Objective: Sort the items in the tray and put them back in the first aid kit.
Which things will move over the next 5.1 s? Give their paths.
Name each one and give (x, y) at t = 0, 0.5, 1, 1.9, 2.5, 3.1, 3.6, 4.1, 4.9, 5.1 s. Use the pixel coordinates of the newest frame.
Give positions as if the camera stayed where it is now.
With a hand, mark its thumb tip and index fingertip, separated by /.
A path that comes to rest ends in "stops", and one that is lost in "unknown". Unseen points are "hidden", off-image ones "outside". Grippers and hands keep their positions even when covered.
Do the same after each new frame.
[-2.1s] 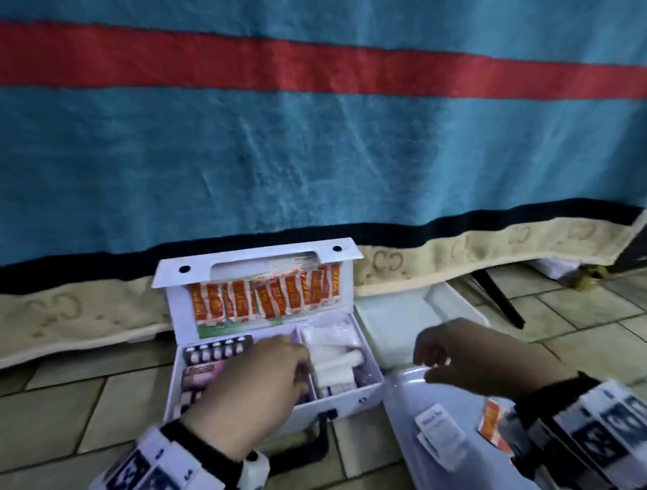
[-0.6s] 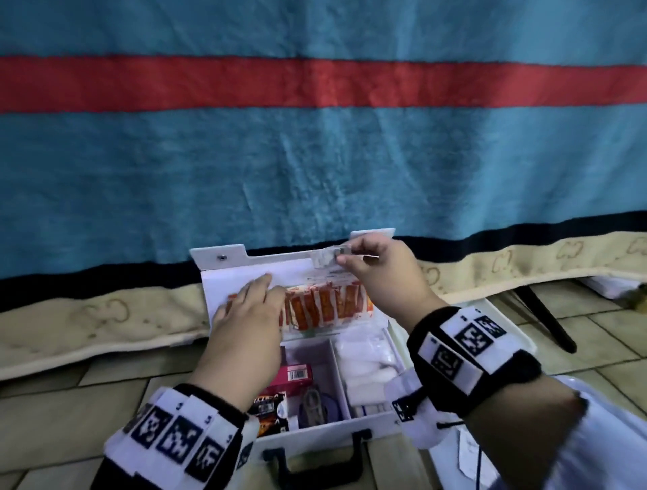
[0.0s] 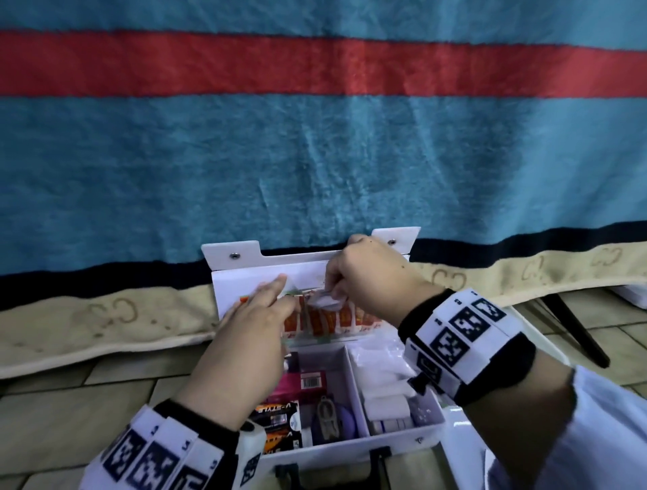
white alcohol pad packet: (327, 300) (330, 312) (325, 317) (336, 320) stops
white alcohol pad packet: hidden hidden hidden (511, 485) (501, 435) (363, 275) (343, 287) (364, 313) (375, 318) (375, 318)
left hand: (282, 331)/(307, 290) (286, 325)/(307, 288) (292, 327)/(303, 303) (375, 440)/(383, 440) (374, 430)/(382, 417) (321, 339)/(333, 286) (313, 348)/(337, 295) (321, 346)/(336, 298) (397, 375)/(397, 334) (408, 414)/(416, 413)
right hand: (330, 287)/(320, 284) (330, 287)/(323, 285) (322, 293)/(313, 294) outside/(506, 445) (497, 417)/(530, 437) (373, 267)/(371, 269) (356, 276)/(353, 273) (377, 279)/(357, 280) (562, 407)/(547, 387) outside/(573, 456)

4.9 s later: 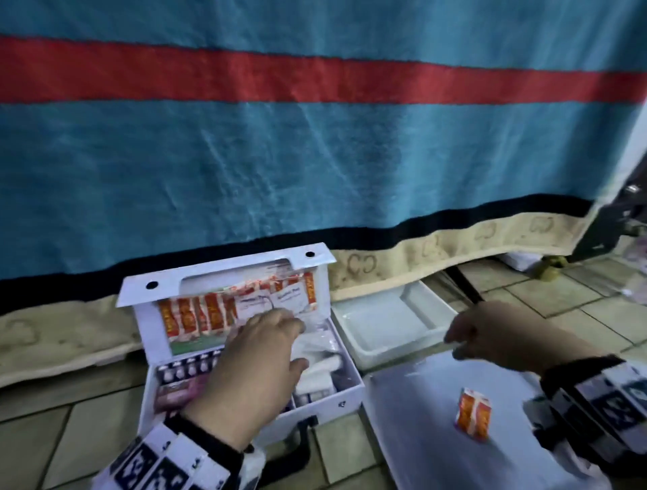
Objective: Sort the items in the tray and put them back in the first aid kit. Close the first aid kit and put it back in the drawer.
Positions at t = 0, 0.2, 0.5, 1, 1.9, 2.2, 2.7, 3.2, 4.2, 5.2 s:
white first aid kit case: (243, 354) (242, 357) (242, 357) (242, 357) (261, 349) (265, 354) (260, 356) (248, 357) (259, 391) (257, 395)
orange plaster packet: (473, 414) (477, 418) (475, 418) (407, 368) (290, 281) (282, 291) (273, 289) (278, 282) hidden hidden
left hand: (314, 349)/(314, 314) (329, 382)/(336, 380) (316, 385)/(335, 392) (308, 352)/(299, 312) (270, 333)/(269, 280) (273, 335)/(268, 286) (267, 330)/(259, 274) (178, 318)/(171, 282) (127, 376)/(129, 391) (200, 459)/(209, 404)
right hand: (450, 353)/(440, 340) (473, 416)/(467, 393) (465, 412)/(468, 401) (413, 355)/(417, 360) (293, 267)/(281, 266) (294, 271)/(280, 272) (291, 272)/(274, 275) (287, 276)/(283, 248) (338, 306)/(337, 315) (370, 454)/(318, 400)

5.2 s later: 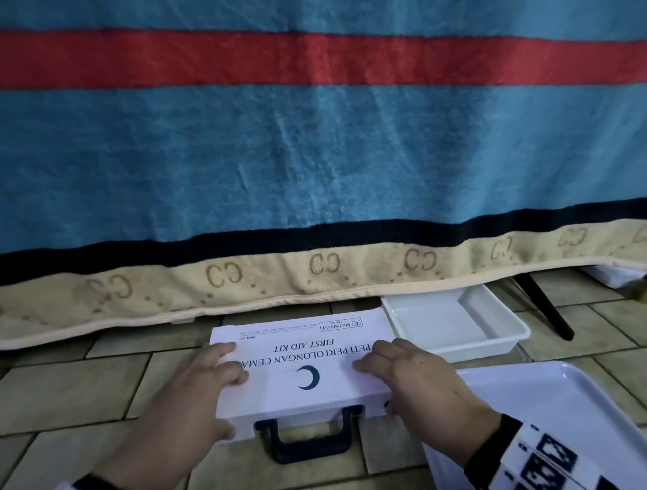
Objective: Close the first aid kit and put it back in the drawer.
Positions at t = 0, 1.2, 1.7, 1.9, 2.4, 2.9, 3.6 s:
white plastic tub: (453, 323) (472, 316) (490, 304) (510, 314) (490, 321) (489, 322) (496, 320)
clear plastic lid: hidden (504, 355) (547, 324) (615, 307) (514, 322) (501, 318) (511, 314)
left hand: (250, 421)/(261, 373) (459, 411)/(466, 387) (437, 317)/(462, 323) (472, 349)/(475, 343) (431, 342)/(416, 316) (433, 314)/(424, 312) (432, 310)/(418, 306)
right hand: (412, 453)/(362, 390) (575, 387)/(546, 365) (584, 320)/(614, 321) outside/(646, 293) (533, 298)/(528, 297) (504, 292)/(508, 293) (505, 274)/(512, 286)

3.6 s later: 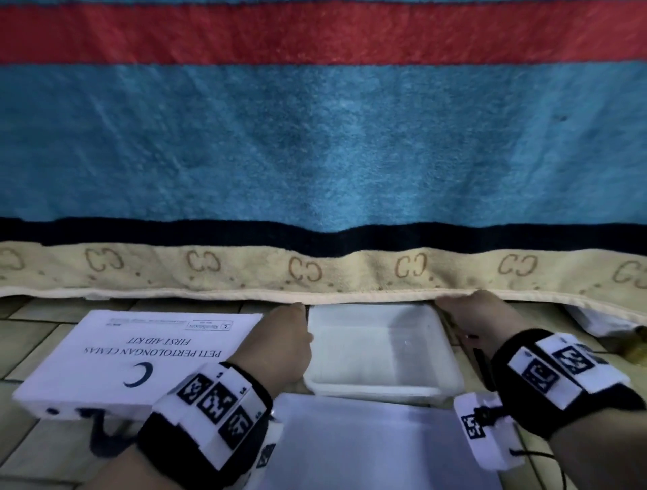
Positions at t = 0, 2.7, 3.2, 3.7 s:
white first aid kit case: (142, 366) (147, 376) outside outside
white plastic tub: (379, 352) outside stops
left hand: (308, 327)/(301, 320) (22, 378)/(44, 399) unknown
right hand: (433, 299)/(440, 313) (183, 393)/(188, 405) outside unknown

